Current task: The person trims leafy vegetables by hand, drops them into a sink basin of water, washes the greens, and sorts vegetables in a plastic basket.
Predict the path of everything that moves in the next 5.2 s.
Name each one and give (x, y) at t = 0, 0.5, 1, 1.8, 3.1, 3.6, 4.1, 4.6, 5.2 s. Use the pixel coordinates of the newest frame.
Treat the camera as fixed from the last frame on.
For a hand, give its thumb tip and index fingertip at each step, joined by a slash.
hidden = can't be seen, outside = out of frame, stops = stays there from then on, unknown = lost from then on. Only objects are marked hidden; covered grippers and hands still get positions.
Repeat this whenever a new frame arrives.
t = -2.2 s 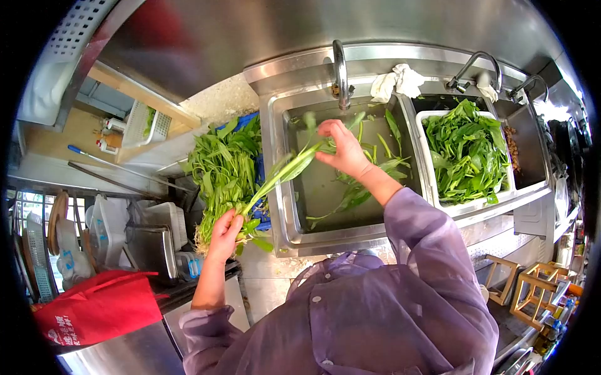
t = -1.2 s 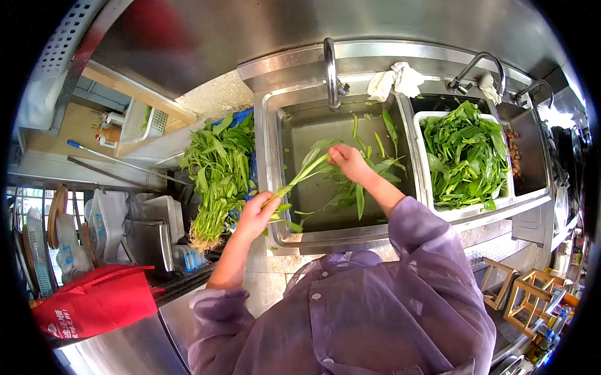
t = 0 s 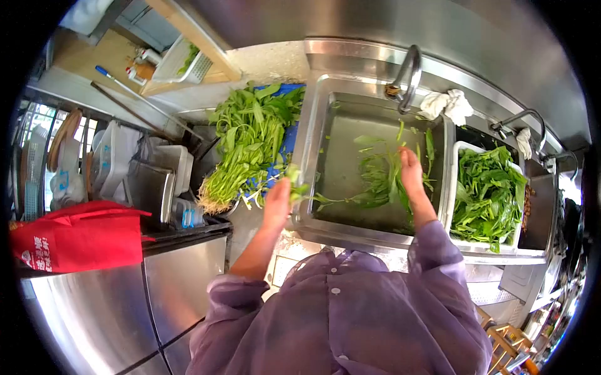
white plastic basket of greens: (486, 197) (486, 197) (486, 197) (491, 197) (494, 194) (495, 196) (500, 195) (546, 219) (543, 215)
left hand: (283, 180)/(287, 180) (269, 164)/(262, 162) (381, 187)/(383, 176) (461, 190)/(451, 186) (476, 184)/(472, 182) (481, 189)/(478, 186) (482, 193)/(480, 189) (534, 210)/(531, 208) (534, 201)/(526, 202)
right hand: (404, 152)/(402, 148) (414, 203)/(416, 199) (459, 253)/(459, 249) (523, 217)/(524, 216) (523, 211)/(525, 208) (524, 209)/(525, 208) (529, 213)/(527, 212) (567, 235)/(569, 234) (560, 229)/(561, 228)

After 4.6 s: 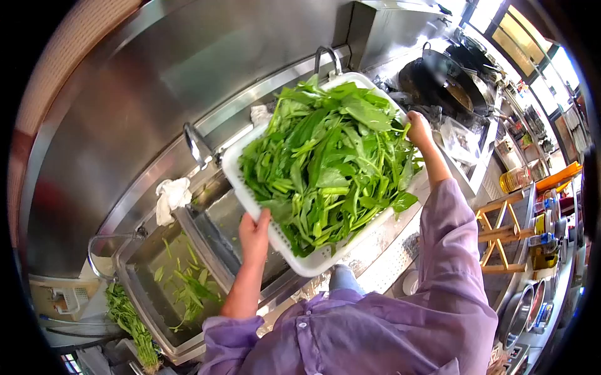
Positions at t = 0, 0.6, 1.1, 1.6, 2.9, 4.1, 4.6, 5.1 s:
white plastic basket of greens: (327, 171) (362, 141) (357, 145) (350, 145) stops
left hand: (265, 211)/(266, 210) (317, 160)/(312, 170) (324, 171)/(313, 178) (236, 290)/(229, 286) (175, 320)/(173, 317) (130, 320)/(129, 317) (141, 353)/(140, 351) (106, 364)/(108, 365)
right hand: (404, 124)/(406, 117) (407, 117)/(408, 114) (404, 110)/(401, 108) (293, 163)/(290, 156) (255, 218)/(258, 219) (166, 301)/(163, 291) (163, 310)/(161, 302) (136, 312)/(135, 307)

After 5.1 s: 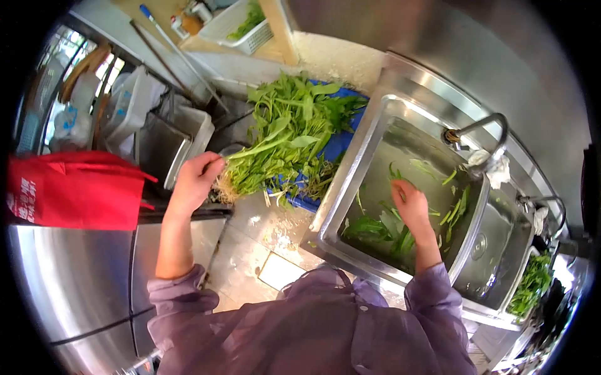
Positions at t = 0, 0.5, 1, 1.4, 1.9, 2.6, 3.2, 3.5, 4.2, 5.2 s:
thin water spinach stalk: (258, 148) (390, 177) (400, 188) (413, 207) (408, 206) (407, 213) hidden hidden hidden hidden
left hand: (222, 162)/(220, 163) (329, 163)/(327, 172) (356, 155)/(349, 159) (386, 196)/(381, 195) (394, 206)/(389, 206) (394, 209)/(388, 211) (290, 193)/(289, 190) (250, 184)/(244, 180) (242, 152)/(239, 148) (261, 155)/(252, 150)
right hand: (394, 191)/(396, 183) (436, 187)/(438, 172) (432, 213)/(430, 209) (437, 199)/(435, 201) (431, 206)/(427, 204) (436, 205)/(438, 204) (391, 204)/(400, 191) (388, 234)/(395, 223) (390, 216)/(393, 214) (377, 211)/(377, 207)

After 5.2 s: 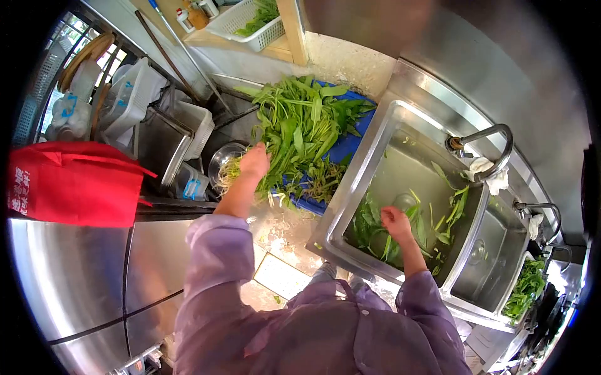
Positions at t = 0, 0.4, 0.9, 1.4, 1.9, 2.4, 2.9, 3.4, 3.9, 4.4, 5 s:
bunch of water spinach stalks: hidden hidden (272, 162) (274, 155) (231, 116) (218, 114) (91, 31) (239, 150) (378, 239) (396, 269) (384, 264)
left hand: (270, 154)/(261, 148) (249, 171)/(237, 173) (262, 192)/(250, 184) (261, 170)/(260, 175) (178, 131)/(182, 143) (160, 142)/(164, 152) unknown
right hand: (383, 214)/(383, 210) (385, 221)/(383, 217) (376, 220)/(376, 216) (362, 210)/(362, 205) (331, 200)/(332, 191) (288, 156)/(292, 161) (276, 140)/(282, 120) (405, 174)/(400, 167) (461, 240)/(471, 230) (440, 241)/(443, 233) (427, 249)/(432, 242)

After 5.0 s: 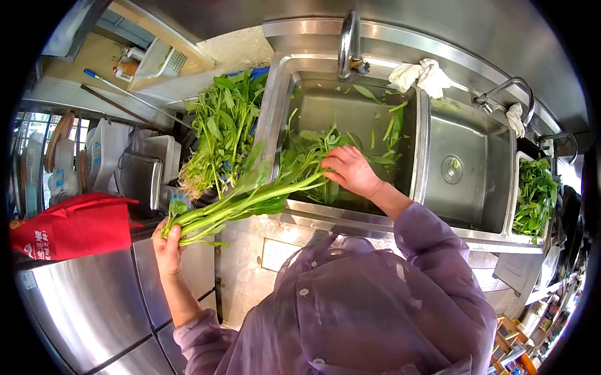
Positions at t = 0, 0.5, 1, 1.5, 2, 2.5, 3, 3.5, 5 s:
bunch of water spinach stalks: (258, 197) (278, 192) (280, 194) (286, 188) (297, 181) (291, 167) (294, 175) (295, 170) (244, 201)
left hand: (174, 225)/(176, 218) (219, 228)/(216, 223) (217, 218)/(214, 214) (228, 214)/(226, 211) (248, 203)/(244, 199) (248, 191)/(246, 189) (274, 186)/(271, 194) (276, 178)/(275, 184) (177, 221)/(179, 219)
right hand: (330, 173)/(329, 164) (348, 151)/(344, 155) (339, 176)/(332, 170) (352, 150)/(350, 153) (366, 136)/(363, 144) (375, 132)/(369, 141) (315, 175)/(318, 171) (302, 195)/(303, 187) (331, 161)/(325, 163)

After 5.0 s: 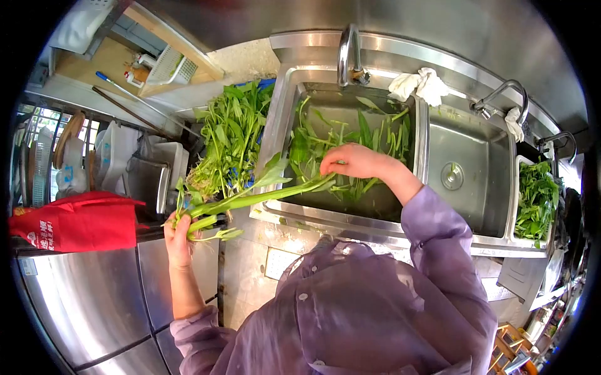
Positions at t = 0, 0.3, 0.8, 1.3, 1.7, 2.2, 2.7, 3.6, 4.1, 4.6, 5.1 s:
bunch of water spinach stalks: (249, 199) (256, 198) (264, 185) (282, 191) (296, 193) (288, 193) (292, 185) (304, 181) (305, 181) (312, 181) (306, 186)
left hand: (185, 216)/(186, 213) (198, 212)/(197, 215) (206, 213)/(205, 215) (238, 211)/(233, 212) (260, 216)/(256, 215) (250, 204)/(248, 204) (264, 190)/(266, 190) (289, 190)/(287, 189) (285, 183)/(289, 196) (300, 192)/(297, 189) (291, 180)/(297, 188)
right hand: (331, 164)/(326, 165) (336, 191)/(331, 186) (343, 163)/(338, 165) (353, 150)/(352, 144) (353, 147)/(349, 151) (340, 184)/(338, 184) (330, 177)/(334, 171) (367, 136)/(373, 127) (331, 172)/(332, 159) (369, 139)/(373, 135) (359, 136)/(358, 136)

